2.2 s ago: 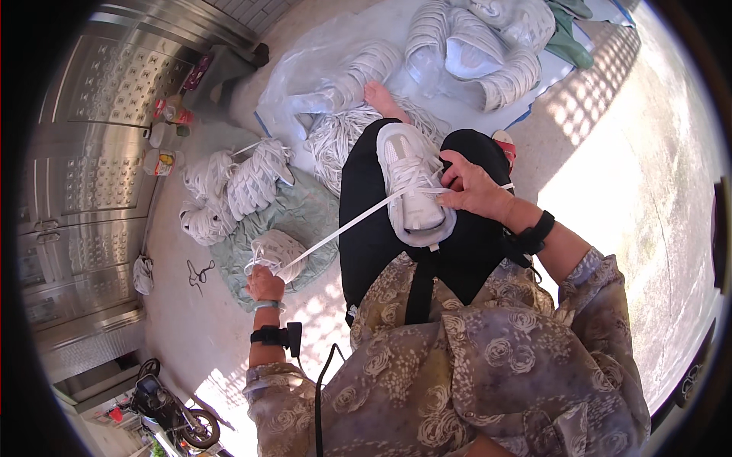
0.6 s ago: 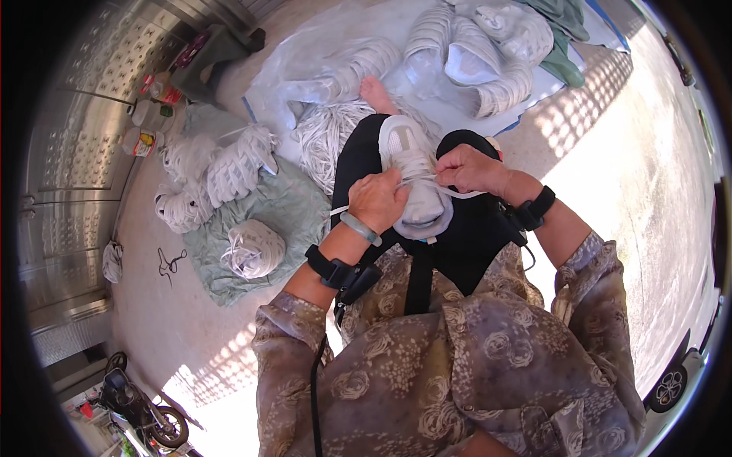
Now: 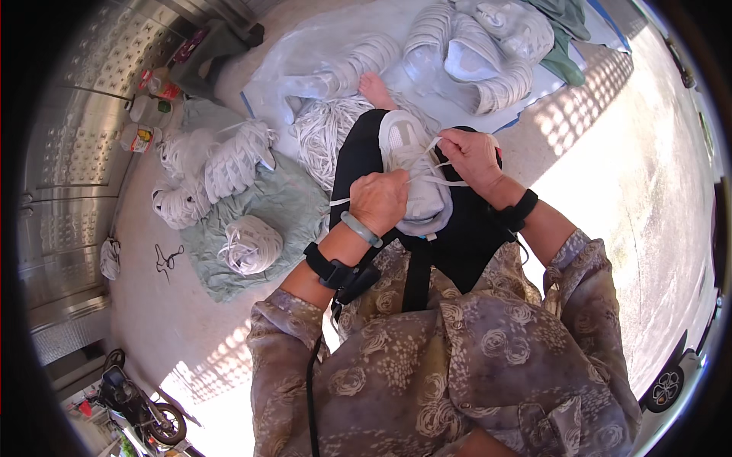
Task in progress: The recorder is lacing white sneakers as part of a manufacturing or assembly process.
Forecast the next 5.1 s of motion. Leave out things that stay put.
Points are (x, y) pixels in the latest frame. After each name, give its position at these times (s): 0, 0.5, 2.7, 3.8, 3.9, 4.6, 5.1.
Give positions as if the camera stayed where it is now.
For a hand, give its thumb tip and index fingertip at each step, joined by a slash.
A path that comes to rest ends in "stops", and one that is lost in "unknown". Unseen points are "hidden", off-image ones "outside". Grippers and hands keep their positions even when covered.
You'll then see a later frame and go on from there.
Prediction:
flat white shoelace: (427, 171) (432, 175) (447, 173) (413, 167) stops
left hand: (404, 186)/(402, 185) (403, 225)/(400, 230) (412, 198)/(407, 187) (404, 195)/(403, 181) (403, 196)/(403, 181) (404, 191)/(403, 177) (402, 191)/(402, 183)
right hand: (445, 142)/(445, 140) (444, 150)/(448, 158) (644, 37)/(628, 22) (421, 182)/(426, 178) (422, 185)/(426, 181) (422, 177)/(424, 174) (420, 181)/(418, 176)

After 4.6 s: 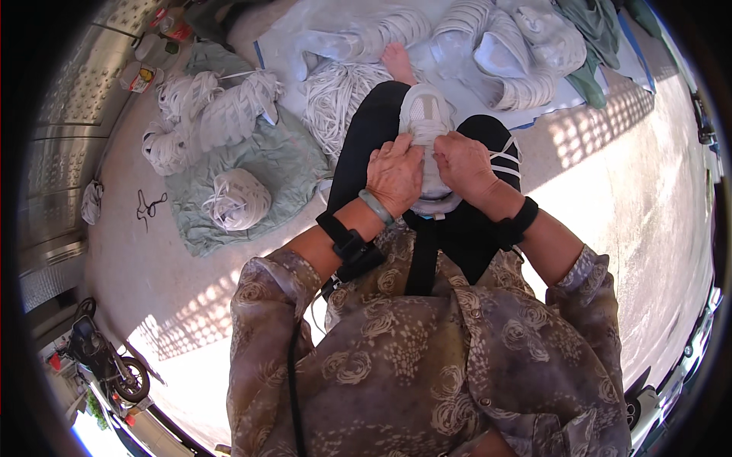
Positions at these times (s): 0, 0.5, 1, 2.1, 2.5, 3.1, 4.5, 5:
white sneaker upper: (429, 149) (427, 148) (428, 147) (437, 149) (439, 149) (448, 148) (439, 146) (429, 143)
flat white shoelace: (431, 143) (428, 145) (422, 150) (443, 155) (451, 155) (415, 157) (433, 154) (420, 154)
left hand: (417, 167)/(419, 153) (415, 167)/(417, 159) (412, 165)/(417, 153) (431, 160)/(431, 152) (430, 156)/(429, 149) (278, 177)/(274, 167) (388, 167)/(390, 142) (416, 169)/(416, 138)
right hand: (438, 157)/(440, 154) (435, 160)/(434, 155) (428, 163)/(426, 158) (451, 173)/(455, 152) (465, 172)/(470, 152) (482, 161)/(477, 142) (472, 180)/(476, 178) (451, 169)/(450, 165)

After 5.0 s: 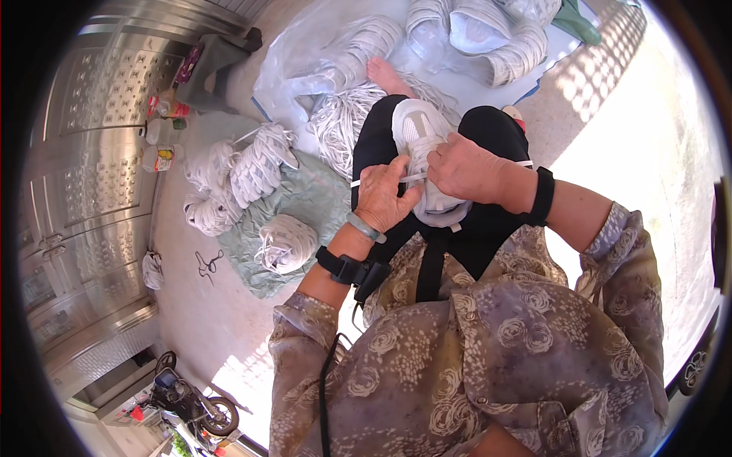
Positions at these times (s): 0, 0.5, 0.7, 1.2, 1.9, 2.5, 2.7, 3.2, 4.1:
flat white shoelace: (417, 174) (423, 171) (421, 172) (431, 166) (431, 163) (434, 163) (434, 162) (422, 165) (409, 174)
left hand: (419, 188)/(410, 159) (418, 189)/(405, 158) (421, 189)/(408, 156) (424, 190)/(407, 156) (422, 191)/(406, 182) (427, 187)/(412, 181) (429, 185)/(415, 183) (421, 186)/(407, 188) (362, 193)/(361, 198)
right hand: (452, 178)/(449, 174) (453, 169)/(452, 164) (447, 173)/(446, 170) (460, 159)/(462, 153) (454, 148)/(456, 141) (447, 158)/(447, 156) (450, 164)/(459, 168) (439, 164)/(447, 164) (436, 169)/(440, 164)

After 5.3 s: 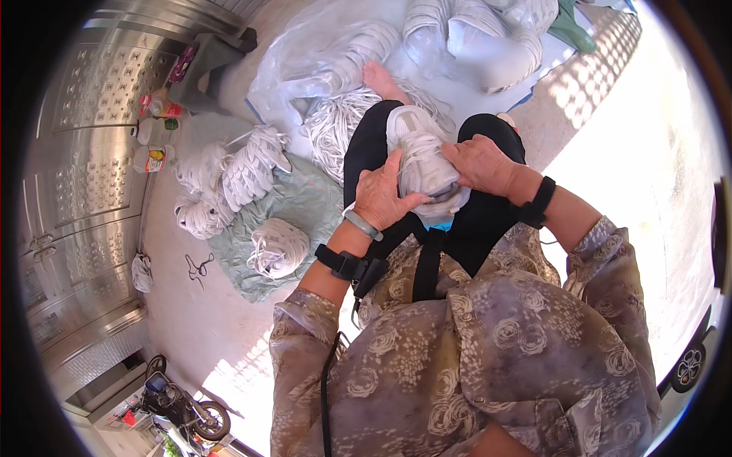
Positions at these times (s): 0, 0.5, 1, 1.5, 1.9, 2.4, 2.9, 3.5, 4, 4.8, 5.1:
flat white shoelace: (424, 158) (424, 158) (424, 158) (431, 170) (429, 170) (424, 171) stops
left hand: (424, 201)/(400, 151) (419, 218)/(407, 170) (420, 213)/(403, 169) (420, 213)/(406, 173) (391, 209)/(392, 204) (315, 242)/(314, 237) (232, 253)/(232, 252) (221, 278)/(230, 290) (382, 193)/(391, 211) (377, 174)/(392, 189) (380, 176)/(380, 185)
right hand: (456, 180)/(452, 155) (467, 189)/(450, 164) (465, 196)/(448, 168) (486, 180)/(471, 170) (514, 162)/(506, 158) (579, 155)/(578, 153) (599, 151)/(607, 166) (606, 177)/(610, 188) (468, 178)/(472, 185) (461, 158)/(462, 160) (459, 158)/(458, 159)

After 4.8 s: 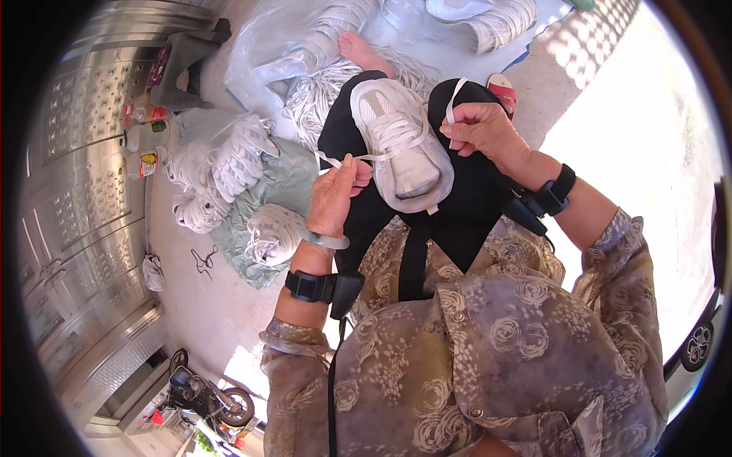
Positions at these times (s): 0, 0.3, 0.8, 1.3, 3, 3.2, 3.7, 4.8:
flat white shoelace: (400, 144) (400, 145) (400, 147) (399, 145) (400, 140) (399, 138) (388, 141) (427, 138)
left hand: (348, 156)/(369, 169) (351, 158)/(356, 166) (363, 164)/(369, 166) (367, 168)/(369, 168) (379, 149)/(380, 156) (385, 145)/(380, 149) (408, 176)/(373, 146) (385, 167)/(369, 149)
right hand: (442, 128)/(443, 130) (439, 128)/(439, 129) (435, 133)/(433, 132) (427, 127)/(436, 128) (424, 145)/(440, 137) (425, 142)/(439, 136) (413, 154)/(408, 148) (547, 152)/(551, 152)

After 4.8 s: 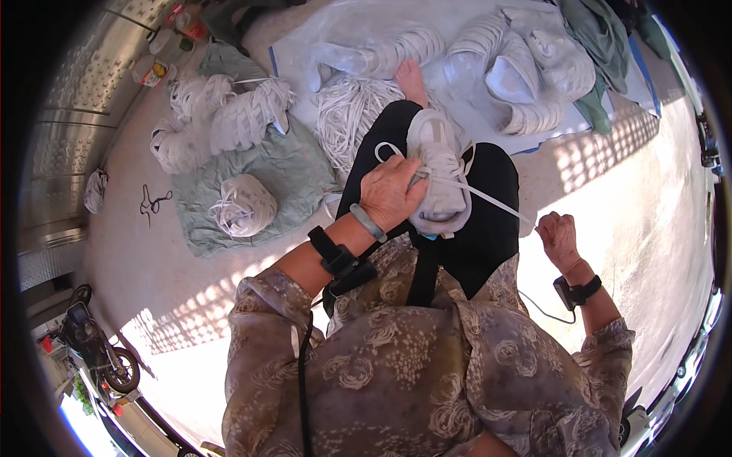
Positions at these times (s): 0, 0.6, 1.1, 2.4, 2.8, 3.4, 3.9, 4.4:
flat white shoelace: (451, 181) (432, 173) (434, 173) (443, 179) (446, 180) (437, 174) (450, 181) (441, 181)
left hand: (425, 185)/(417, 165) (386, 168)/(395, 158) (408, 165)/(399, 158) (407, 161)/(410, 169) (408, 175)/(409, 181) (407, 156)/(405, 155) (410, 174)/(412, 168) (426, 191)/(410, 173)
right hand: (538, 227)/(542, 228) (477, 208)/(471, 180) (479, 202)/(474, 189) (542, 202)/(541, 198) (540, 205)/(538, 199) (469, 194)/(466, 185) (557, 207)/(557, 200) (467, 206)/(477, 175)

